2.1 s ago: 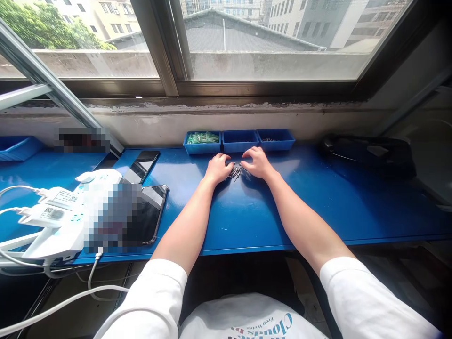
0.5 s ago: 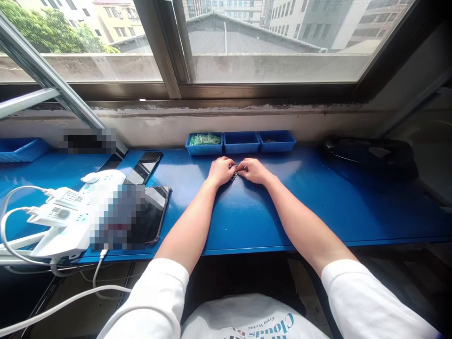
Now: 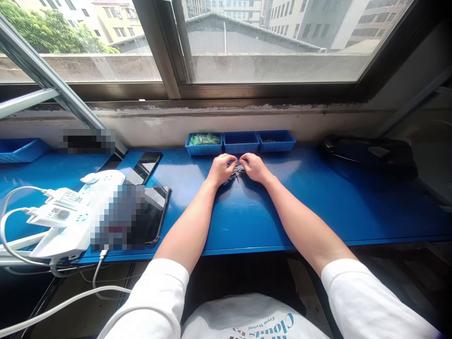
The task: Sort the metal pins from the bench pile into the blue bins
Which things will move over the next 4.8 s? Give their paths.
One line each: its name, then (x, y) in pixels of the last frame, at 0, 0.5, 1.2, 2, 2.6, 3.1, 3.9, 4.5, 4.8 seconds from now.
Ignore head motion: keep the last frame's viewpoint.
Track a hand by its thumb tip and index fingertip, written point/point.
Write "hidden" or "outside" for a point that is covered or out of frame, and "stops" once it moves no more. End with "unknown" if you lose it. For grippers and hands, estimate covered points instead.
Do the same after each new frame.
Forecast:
left hand: (236, 162)/(238, 161) (235, 160)/(237, 161) (229, 157)/(229, 154) (233, 163)/(233, 161) (234, 165)/(235, 164) (234, 165)/(235, 165) (239, 163)/(240, 164) (234, 161)/(238, 162) (236, 161)/(237, 159)
right hand: (241, 161)/(239, 163) (242, 153)/(245, 167) (254, 151)/(257, 145) (250, 159)/(255, 142) (240, 167)/(242, 169) (239, 169)/(241, 170) (237, 159)/(244, 161) (243, 157)/(244, 159) (245, 155)/(243, 157)

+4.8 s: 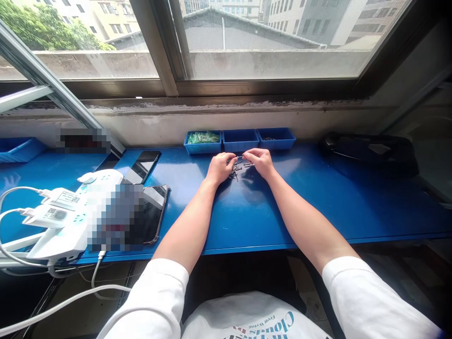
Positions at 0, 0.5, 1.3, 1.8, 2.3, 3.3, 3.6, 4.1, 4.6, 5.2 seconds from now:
metal pin: hidden hidden hidden hidden hidden (238, 159) (253, 146) (249, 134) hidden hidden
left hand: (236, 159)/(237, 157) (232, 161)/(232, 156) (244, 173)/(240, 164) (242, 170)/(241, 165) (241, 170)/(241, 162) (235, 159)/(238, 163) (225, 155)/(227, 153) (229, 159)/(229, 156) (231, 160)/(230, 157) (241, 173)/(236, 159)
right hand: (244, 154)/(243, 155) (258, 152)/(265, 135) (240, 166)/(239, 165) (241, 165)/(241, 167) (241, 166)/(239, 166) (240, 156)/(240, 161) (254, 150)/(253, 148) (245, 151)/(247, 136) (238, 148)/(238, 140) (238, 164)/(240, 160)

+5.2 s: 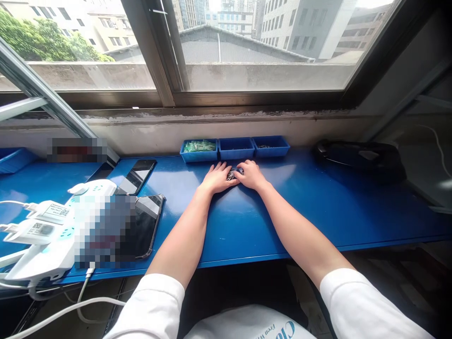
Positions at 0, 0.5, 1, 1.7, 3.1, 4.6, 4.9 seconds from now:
left hand: (237, 180)/(232, 167) (237, 179)/(234, 167) (239, 179)/(234, 161) (239, 178)/(240, 168) (226, 168)/(229, 162) (241, 180)/(237, 171) (240, 177)/(237, 168)
right hand: (235, 172)/(236, 168) (231, 172)/(231, 173) (233, 172)/(233, 173) (235, 169)/(235, 171) (257, 155)/(260, 144) (239, 172)/(238, 174) (240, 167)/(239, 171)

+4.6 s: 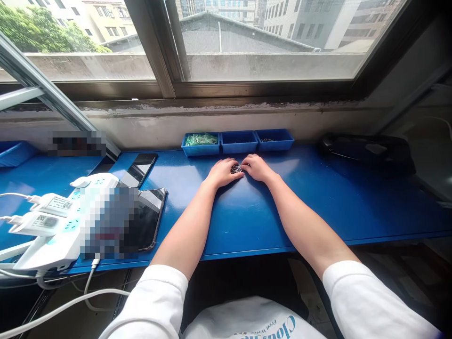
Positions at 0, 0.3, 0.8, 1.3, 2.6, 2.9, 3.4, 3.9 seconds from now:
left hand: (243, 174)/(240, 165) (242, 171)/(240, 162) (239, 164)/(241, 165) (235, 161)/(237, 164) (228, 164)/(233, 164) (232, 165)/(235, 167) (234, 162)/(236, 162) (237, 159)/(237, 162)
right hand: (241, 166)/(240, 168) (242, 161)/(242, 165) (239, 155)/(242, 166) (251, 146)/(242, 159) (242, 161)/(239, 162) (240, 164)/(237, 165) (240, 161)/(240, 164) (242, 155)/(242, 163)

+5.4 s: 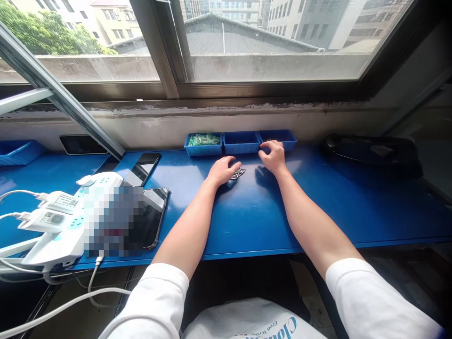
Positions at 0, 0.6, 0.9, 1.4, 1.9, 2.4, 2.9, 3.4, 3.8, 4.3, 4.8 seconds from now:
metal pin: hidden hidden (244, 169) (241, 159) (241, 158) (240, 154) hidden hidden hidden hidden hidden
left hand: (240, 164)/(237, 160) (248, 182)/(241, 163) (248, 177)/(239, 160) (241, 160)/(240, 158) (240, 158)/(239, 163) (235, 155)/(232, 152) (230, 158)/(227, 156) (231, 161)/(229, 159) (232, 161)/(230, 159) (245, 177)/(239, 162) (249, 170)/(242, 157)
right hand: (261, 152)/(259, 146) (244, 173)/(242, 173) (247, 171)/(247, 172) (241, 162)/(243, 164) (243, 154)/(246, 165) (245, 152)/(244, 154) (245, 149)/(245, 136) (258, 149)/(264, 138) (249, 158)/(248, 155) (245, 166)/(244, 169) (246, 158)/(243, 163)

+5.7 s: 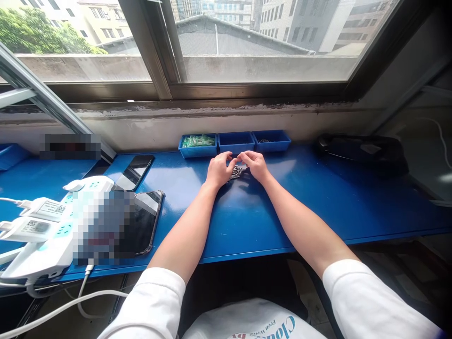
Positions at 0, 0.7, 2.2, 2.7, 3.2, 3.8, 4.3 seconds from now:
metal pin: hidden hidden hidden (234, 159) (233, 158) (243, 150) hidden
left hand: (234, 160)/(233, 154) (232, 162)/(227, 163) (229, 163)/(230, 161) (233, 162)/(235, 161) (229, 160)/(232, 160) (226, 156)/(225, 153) (226, 158)/(225, 155)
right hand: (240, 154)/(237, 160) (233, 146)/(234, 135) (233, 166)/(233, 167) (236, 154)/(237, 157) (235, 158)/(236, 157) (244, 153)/(243, 150) (255, 152)/(262, 138)

